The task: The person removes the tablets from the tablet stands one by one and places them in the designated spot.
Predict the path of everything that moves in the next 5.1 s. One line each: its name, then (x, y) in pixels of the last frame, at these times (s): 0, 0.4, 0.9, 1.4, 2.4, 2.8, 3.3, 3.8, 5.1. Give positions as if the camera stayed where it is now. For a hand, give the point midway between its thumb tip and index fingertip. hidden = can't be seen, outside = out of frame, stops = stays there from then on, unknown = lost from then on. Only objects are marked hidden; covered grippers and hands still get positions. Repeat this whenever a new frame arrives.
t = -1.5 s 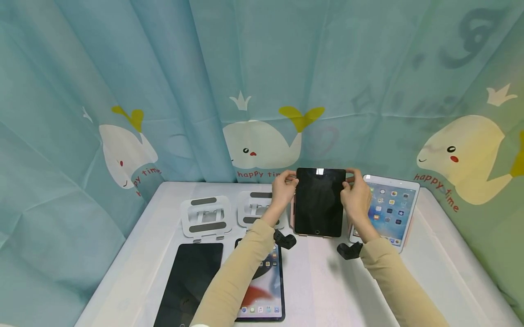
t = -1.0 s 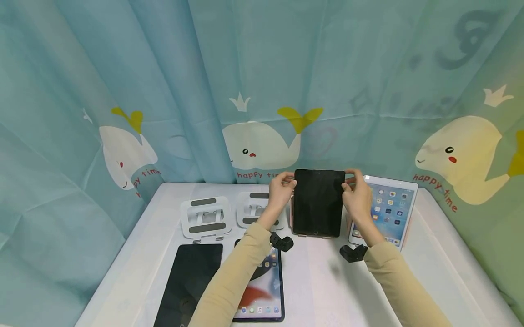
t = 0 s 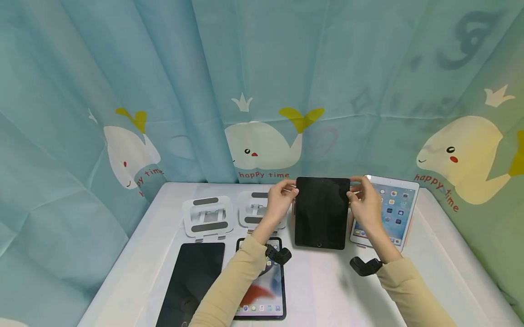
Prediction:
black tablet with dark screen: (322, 213) (322, 222) (321, 234) (323, 248) (323, 271) (322, 276) (322, 278) stops
left hand: (299, 187) (299, 194) (297, 205) (297, 217) (296, 237) (295, 241) stops
right hand: (351, 186) (350, 193) (347, 202) (348, 215) (347, 237) (347, 242) (344, 246) (342, 246) (343, 250)

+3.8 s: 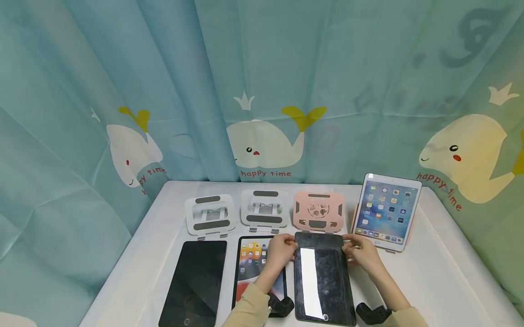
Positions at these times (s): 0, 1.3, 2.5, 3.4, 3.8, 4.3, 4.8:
left hand: (296, 243) (297, 242) (323, 239) (344, 223) (351, 212) (357, 198) (362, 185)
right hand: (344, 245) (344, 249) (369, 241) (397, 226) (405, 219) (415, 208) (428, 197)

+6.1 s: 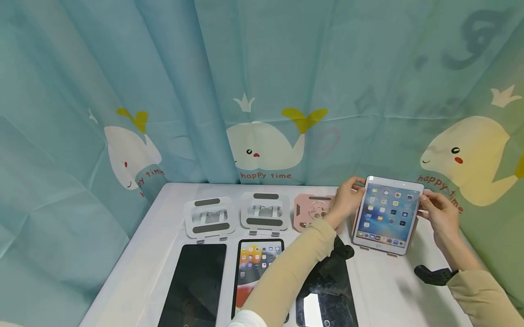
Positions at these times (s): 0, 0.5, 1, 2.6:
white tablet with lit screen: (388, 214) (388, 214) (391, 213) (401, 245)
left hand: (367, 186) (367, 186) (369, 185) (374, 214)
right hand: (422, 196) (422, 195) (426, 192) (432, 220)

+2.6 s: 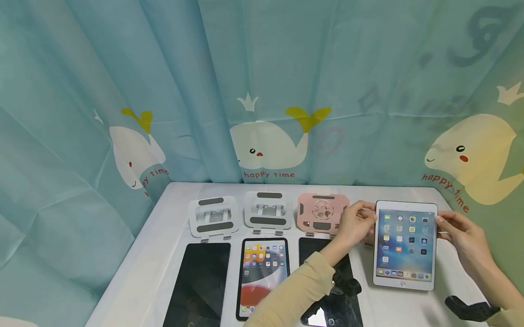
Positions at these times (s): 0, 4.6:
white tablet with lit screen: (405, 244) (404, 293)
right hand: (437, 219) (415, 256)

